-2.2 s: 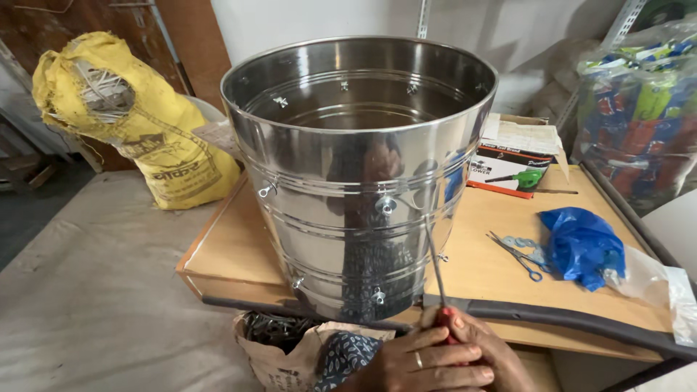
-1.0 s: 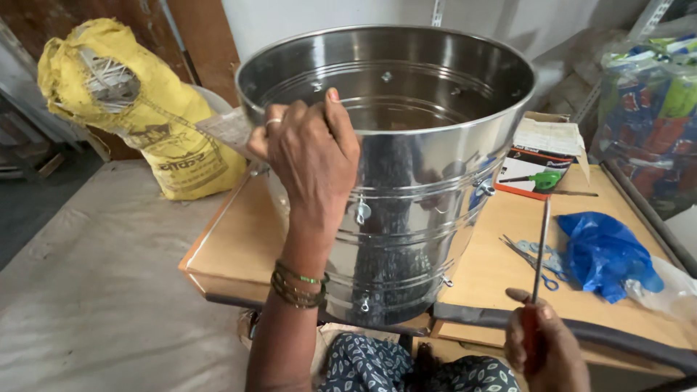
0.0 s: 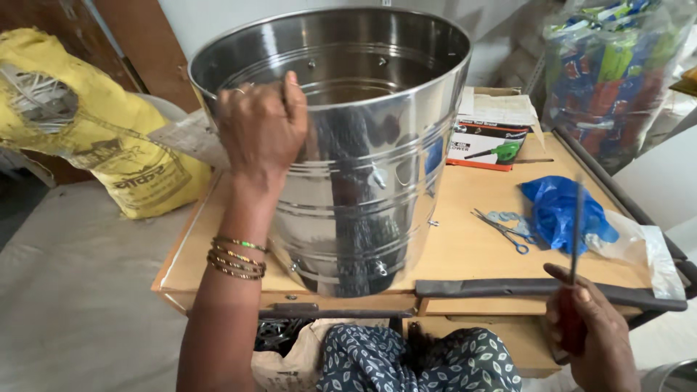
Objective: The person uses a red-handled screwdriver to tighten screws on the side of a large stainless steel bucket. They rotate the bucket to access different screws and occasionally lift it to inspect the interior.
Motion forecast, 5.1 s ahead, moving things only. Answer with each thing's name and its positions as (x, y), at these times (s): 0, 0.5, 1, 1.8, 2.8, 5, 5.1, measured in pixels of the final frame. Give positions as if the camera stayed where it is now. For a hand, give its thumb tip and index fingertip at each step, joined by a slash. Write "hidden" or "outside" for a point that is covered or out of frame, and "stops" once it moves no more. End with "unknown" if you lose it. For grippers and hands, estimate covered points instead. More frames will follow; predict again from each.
large stainless steel bucket: (338, 155) (334, 162) (334, 160) (333, 159) (333, 159) hidden (312, 180)
red-handled screwdriver: (572, 281) (535, 202) (519, 157) (404, 223) (461, 158) (431, 220) (413, 224)
metal eye screw: (377, 177) (377, 177) (377, 177) (406, 182) (400, 181) (420, 181) (413, 181)
left hand: (292, 76)/(286, 107) (336, 86)/(315, 123) (338, 88)/(316, 125) (366, 280)/(360, 260) (376, 267)/(377, 253) unknown
right hand: (578, 289)/(552, 269) (565, 220)/(567, 204) (540, 159)/(542, 146) (397, 244)/(395, 237) (491, 136)/(492, 122) (433, 239)/(419, 248) (407, 245)/(387, 259)

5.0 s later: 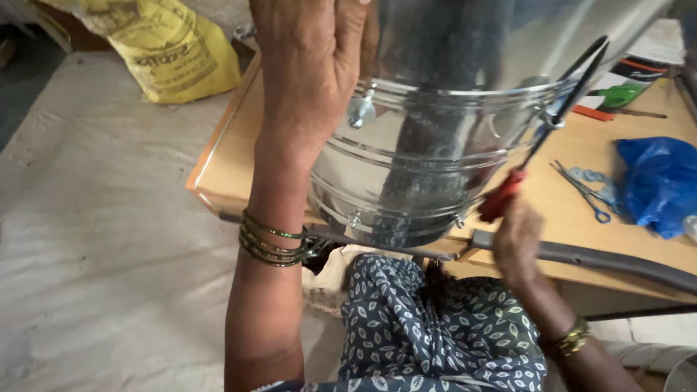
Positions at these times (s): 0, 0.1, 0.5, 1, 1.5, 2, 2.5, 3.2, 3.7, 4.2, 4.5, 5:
large stainless steel bucket: hidden (435, 89) (453, 81) (453, 81) (453, 81) (456, 65) (452, 68) (431, 79) (431, 79) (431, 79) (434, 73) (428, 56)
red-handled screwdriver: (521, 169) (499, 171) (488, 163) (482, 160) (495, 157) (612, 86) (527, 169) (482, 168) (492, 171) (491, 178) (495, 167) (577, 85)
metal eye screw: (551, 118) (543, 116) (540, 117) (542, 118) (554, 115) (543, 132) (532, 136) (531, 113) (551, 121) (540, 123) (550, 121) (548, 110)
right hand: (521, 193)/(489, 199) (489, 196)/(450, 205) (474, 176)/(419, 201) (426, 239)/(429, 212) (426, 217)/(385, 204) outside (534, 186)/(508, 195) (451, 202)/(432, 215) (456, 239)/(413, 200) (442, 254)/(419, 228) (431, 249)/(412, 219) (588, 11)/(598, 4)

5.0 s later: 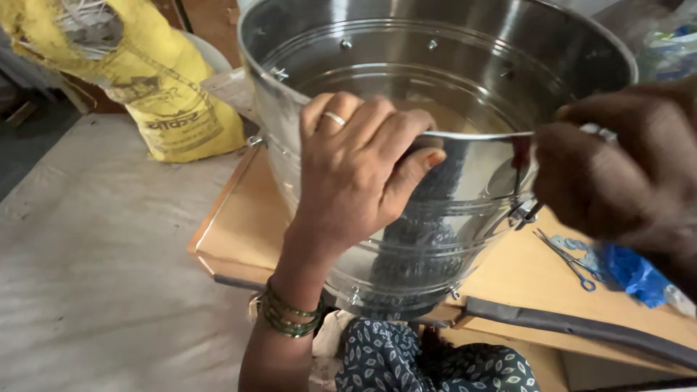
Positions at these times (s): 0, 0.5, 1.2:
red-handled screwdriver: (544, 196) (589, 188) (565, 185)
left hand: (447, 149)/(426, 121) (452, 170)/(429, 129) (450, 155)/(426, 122)
right hand: (547, 141)/(554, 136) (676, 133)/(658, 139) (572, 183)/(597, 161)

